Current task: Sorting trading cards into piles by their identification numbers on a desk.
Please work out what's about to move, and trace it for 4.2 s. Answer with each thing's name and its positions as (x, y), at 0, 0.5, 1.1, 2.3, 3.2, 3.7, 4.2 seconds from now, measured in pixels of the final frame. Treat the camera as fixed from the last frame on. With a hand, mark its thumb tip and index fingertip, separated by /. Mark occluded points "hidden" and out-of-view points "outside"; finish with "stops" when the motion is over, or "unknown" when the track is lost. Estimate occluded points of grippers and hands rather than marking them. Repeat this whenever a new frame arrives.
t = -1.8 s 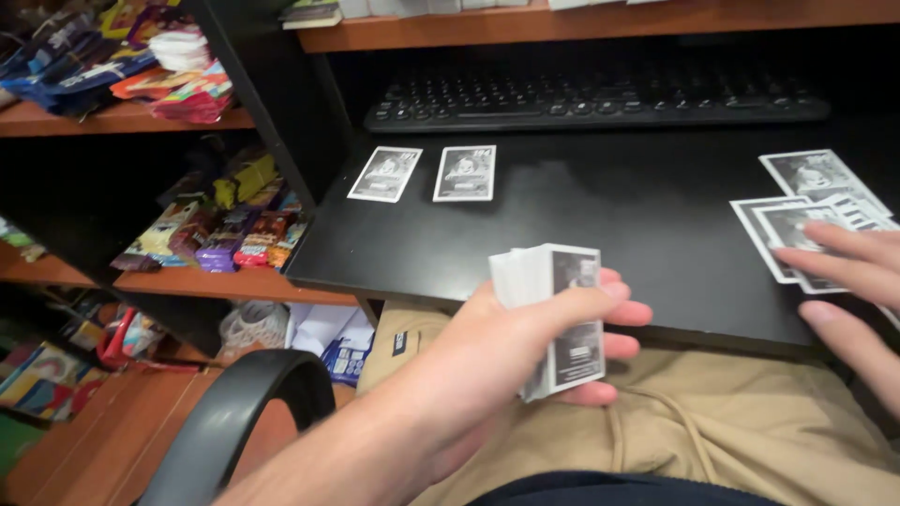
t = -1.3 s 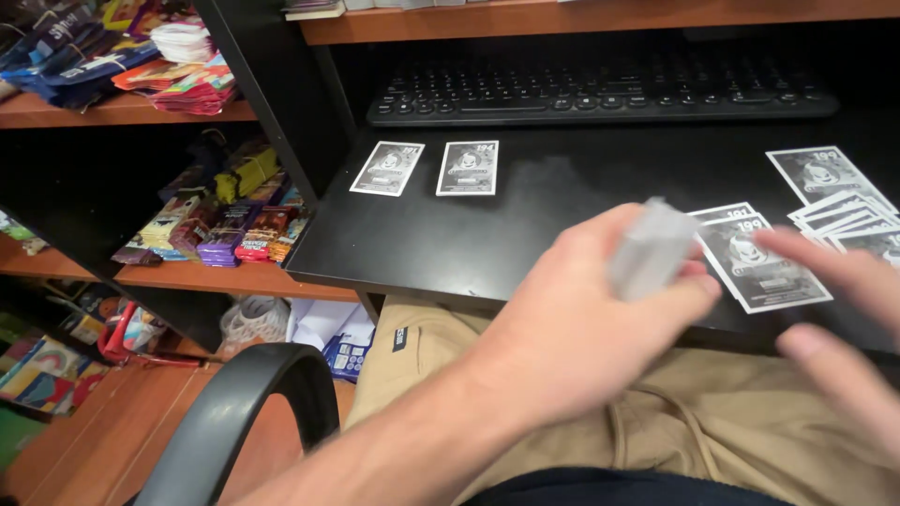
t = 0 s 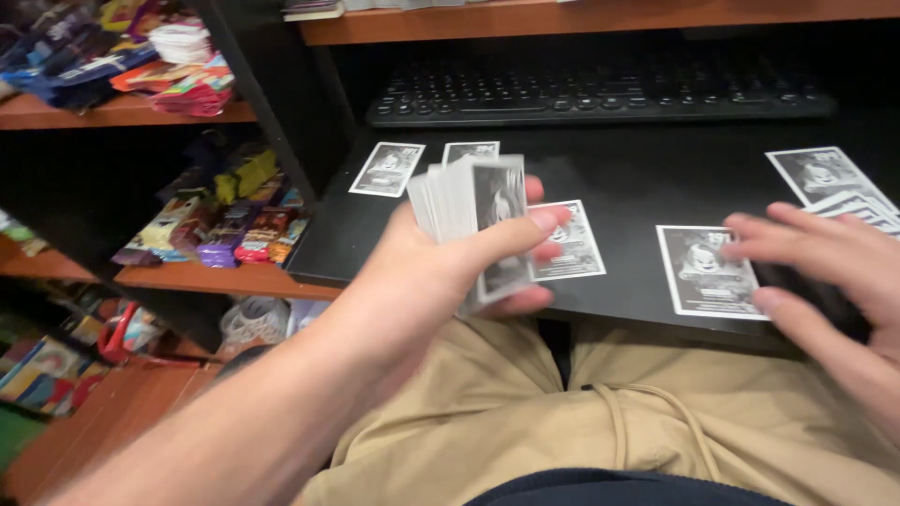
thick stack of trading cards: (478, 228) (537, 320) (510, 325) (468, 309) (556, 327) (549, 339) (537, 340)
trading card 191: (710, 271) (662, 254) stops
trading card 197: (501, 228) (656, 334) (736, 319) (587, 251) stops
trading card 194: hidden hidden (585, 321) (725, 301) (719, 306) stops
trading card 190: hidden hidden hidden (544, 311) (660, 349) (779, 308) (717, 310)
trading card 200: hidden hidden hidden (466, 279) (568, 302) (596, 342) (761, 293)
left hand: (556, 229)/(556, 200) (599, 289)/(626, 268) (577, 303)/(587, 271) (545, 298)/(546, 263) (647, 333)/(648, 278) (645, 336)/(650, 307) (617, 309)/(628, 289)
right hand: (771, 288)/(733, 245) (721, 286)/(695, 272) (741, 319)/(707, 295) (724, 275)/(709, 237) (664, 317)/(684, 315) (773, 277)/(751, 232) (760, 261)/(733, 219)

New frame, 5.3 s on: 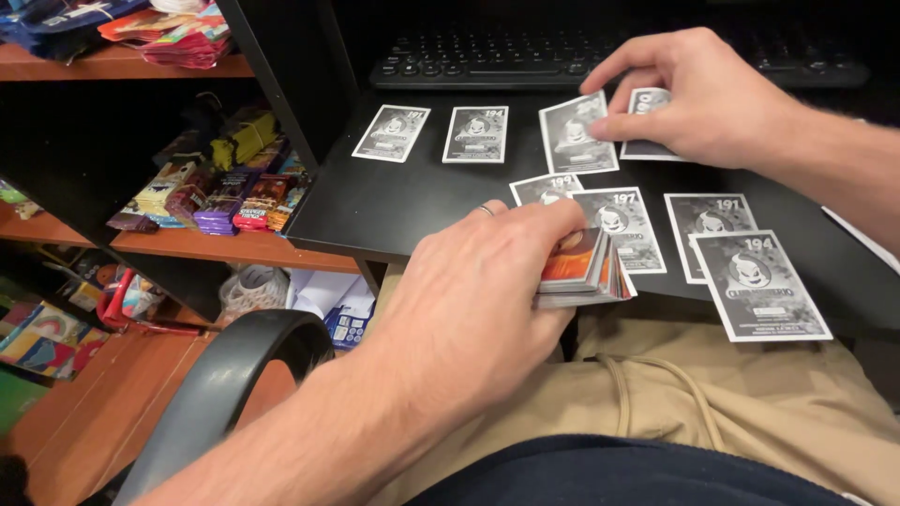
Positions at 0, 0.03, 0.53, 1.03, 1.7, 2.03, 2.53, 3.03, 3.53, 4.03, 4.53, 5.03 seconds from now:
thick stack of trading cards: (584, 267) (583, 266) (601, 265) (550, 252) (539, 263) (570, 204) (768, 308) (733, 203) (551, 189) (607, 166) (503, 187) (430, 217)
trading card 199: (546, 193) (545, 194) (559, 195) (573, 197) (573, 208) (566, 199) (558, 187) hidden hidden hidden hidden hidden
trading card 191: (710, 225) (710, 225) (710, 225) (710, 225) (710, 225) (710, 225) (710, 225) (710, 225) (698, 156) (645, 106) (610, 231) hidden
trading card 197: (623, 228) (623, 228) (635, 234) (601, 229) (583, 243) (586, 225) (590, 202) (590, 202) (590, 202) hidden hidden hidden
trading card 194: (759, 285) (759, 285) (759, 285) (759, 285) (759, 285) (759, 285) (833, 327) (726, 274) (600, 212) (600, 212) (600, 212) hidden
trading card 190: (647, 124) (644, 125) (671, 112) (687, 120) (697, 131) (691, 152) (717, 172) (750, 199) (795, 234) (709, 201) (643, 179) (571, 243)
trading card 200: (577, 134) (573, 138) (597, 126) (612, 131) (622, 145) (606, 161) (606, 161) (606, 161) (606, 161) (606, 161) (606, 161) hidden
trading card 200: hidden hidden hidden hidden hidden hidden hidden hidden hidden hidden (526, 194) (437, 214)
left hand: (555, 285)/(562, 269) (550, 287)/(558, 274) (623, 320)/(587, 245) (522, 267)/(539, 239) (535, 275)/(522, 251) (556, 232)/(551, 201) (769, 347)/(763, 276) (626, 244)/(737, 167) (561, 209)/(539, 203) (714, 177)/(679, 152) (574, 192)/(564, 181) (435, 117)/(492, 182)
right hand: (591, 133)/(586, 97) (586, 135)/(581, 102) (605, 121)/(600, 84) (622, 125)/(621, 92) (633, 144)/(634, 116) (623, 152)/(617, 129) unknown

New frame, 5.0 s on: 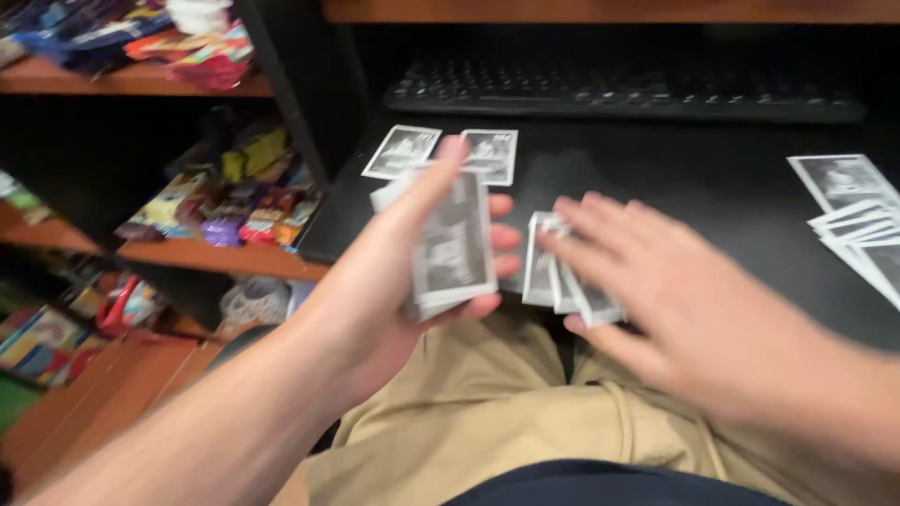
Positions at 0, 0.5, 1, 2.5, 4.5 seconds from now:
thick stack of trading cards: (447, 239) (563, 261) (580, 270) (511, 263) (523, 267)
trading card 190: (584, 270) (618, 189) (610, 182) (568, 161) (568, 161)
trading card 200: (454, 236) (570, 257) (585, 270) (618, 260) hidden
trading card 193: hidden hidden hidden (556, 264) (624, 287)
left hand: (458, 145)/(508, 207) (629, 159)/(636, 212) (642, 179)/(658, 162) (581, 249)/(588, 231) (606, 273)/(599, 240)
right hand: (575, 331)/(539, 233) (611, 202)/(567, 134) (602, 243)/(649, 157) (622, 249)/(645, 270) (794, 124)/(746, 126)

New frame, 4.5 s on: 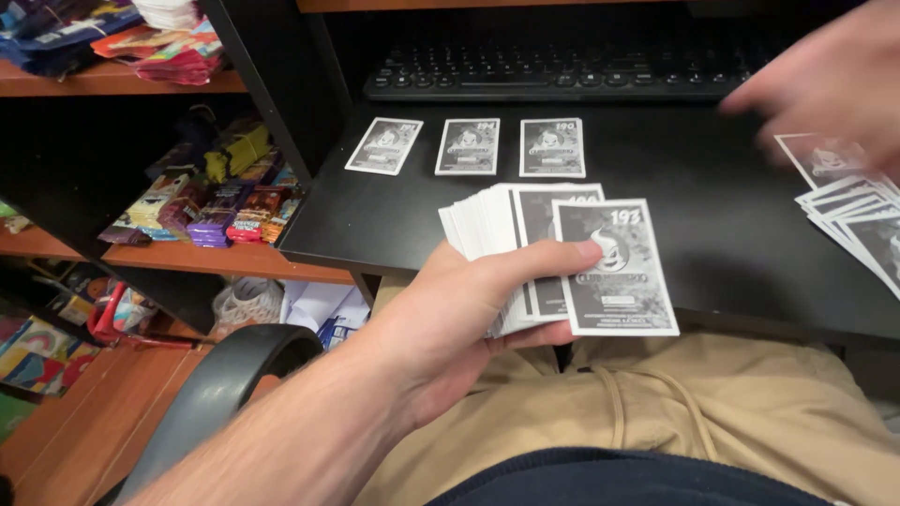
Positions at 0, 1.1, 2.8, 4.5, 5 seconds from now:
thick stack of trading cards: (513, 253) (557, 264) (684, 127) (610, 145) (620, 152)
trading card 199: (825, 159) (772, 158) hidden hidden hidden
trading card 193: (615, 267) (695, 237) stops
trading card 190: (548, 232) (642, 264) (631, 264) stops
trading card 197: hidden hidden (748, 139) (784, 142) (778, 193)
trading card 194: hidden hidden hidden (687, 151) (707, 165)
left hand: (596, 254)/(589, 222) (629, 242)/(641, 238) (776, 136)/(749, 145) (708, 152)/(694, 147) (736, 170)/(712, 140)
right hand: (779, 98)/(732, 103) (789, 185)/(787, 145) unknown

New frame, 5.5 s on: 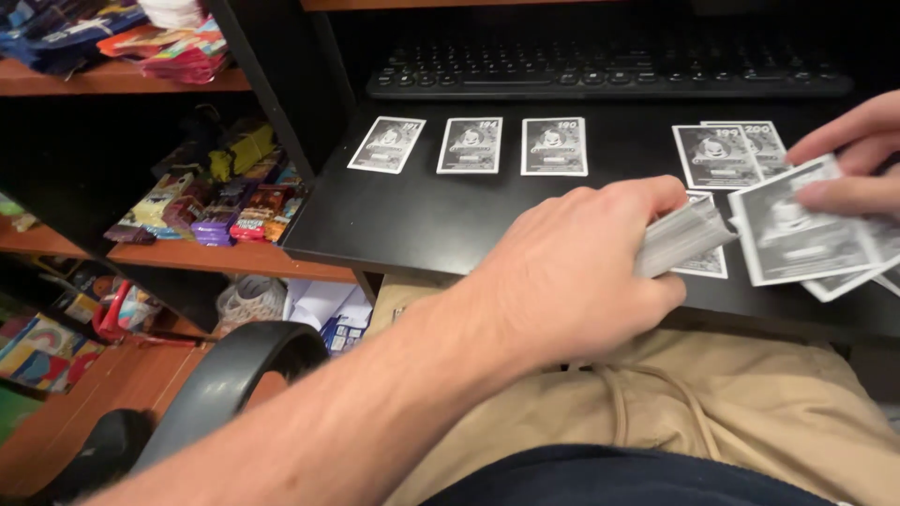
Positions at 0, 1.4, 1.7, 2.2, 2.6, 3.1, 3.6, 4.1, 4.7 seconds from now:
thick stack of trading cards: (682, 236) (616, 205) (612, 192) (656, 151) (475, 128) (380, 131) (402, 122) (484, 140) (532, 143)
trading card 191: (387, 145) (387, 145) (387, 145) (387, 145) (387, 145) (410, 135) (402, 134) (386, 131) (386, 131)
small card pile topped by 194: (470, 145) (470, 145) (470, 145) (470, 145) (470, 145) (470, 145) (470, 145) (480, 166) hidden
trading card 200: (762, 145) (762, 145) (762, 145) (718, 152) hidden hidden hidden hidden hidden
trading card 190: hidden (737, 127) (703, 160) (701, 156) (672, 147) (662, 146) (660, 147) (645, 148) (623, 149)
left hand: (653, 276)/(673, 247) (678, 222)/(656, 217) (677, 209)/(651, 197) (699, 183)/(680, 140) (535, 40)/(547, 100) (409, 158)/(369, 144) (447, 147)/(396, 129) (491, 166)/(486, 148) (543, 178)/(523, 144)
right hand: (803, 195)/(790, 150) (744, 112)/(734, 72) (761, 118)/(770, 86) (700, 194)/(687, 118) (680, 178)/(651, 133) (646, 173)/(615, 137) (649, 175)/(611, 140) (635, 173)/(588, 144) (607, 175)/(572, 141)

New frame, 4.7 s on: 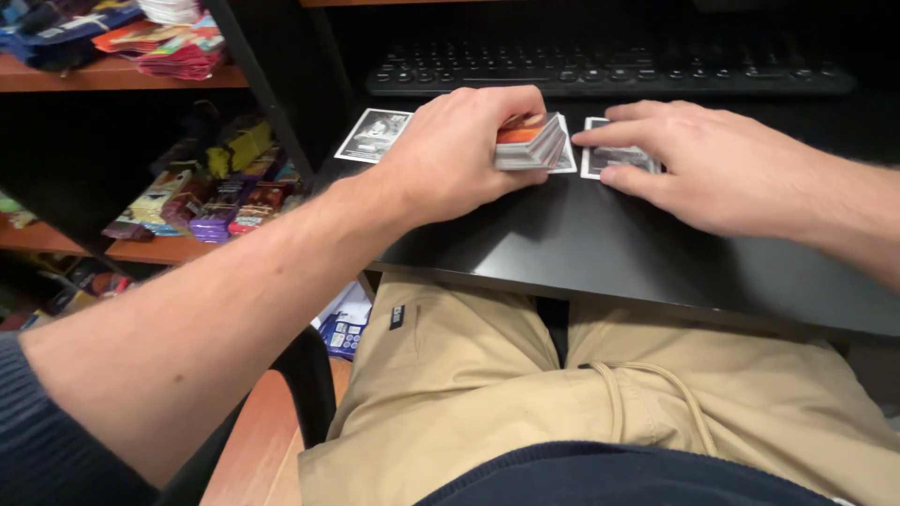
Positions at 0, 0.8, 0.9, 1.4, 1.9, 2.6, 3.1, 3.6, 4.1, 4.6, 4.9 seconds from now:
thick stack of trading cards: (530, 142) (520, 132) (519, 131) (579, 197) (616, 297) (548, 259) (534, 256) (509, 244) (524, 231) (495, 231) (415, 222)
trading card 190: (561, 155) (543, 155) (542, 154) (532, 131) stops
fanned bunch of trading cards: (857, 257) (857, 257) (857, 257) (857, 257) (752, 252) (644, 247) (611, 226) (581, 201) (610, 194) (564, 187) (502, 203)
trading card 199: hidden hidden hidden hidden hidden (682, 272) (692, 281) (740, 208) (746, 242) stops
trading card 199: hidden hidden hidden hidden hidden hidden (617, 220) (647, 255) (689, 262) (743, 186) (736, 130)
trading card 195: hidden hidden hidden hidden hidden hidden (593, 192) (572, 216) (613, 230) (631, 240) (628, 195)
left hand: (542, 177)/(521, 142) (518, 169)/(513, 139) (518, 168)/(514, 139) (659, 177)/(659, 179) (665, 248)/(675, 258) (665, 248)/(657, 214) (639, 233)/(637, 210) (615, 237)/(606, 202) (644, 235)/(635, 196) (595, 222)/(584, 191) (505, 215)/(497, 192)
right hand: (605, 174)/(572, 140) (603, 169)/(589, 139) (602, 168)/(587, 137) (828, 134)/(816, 93) unknown

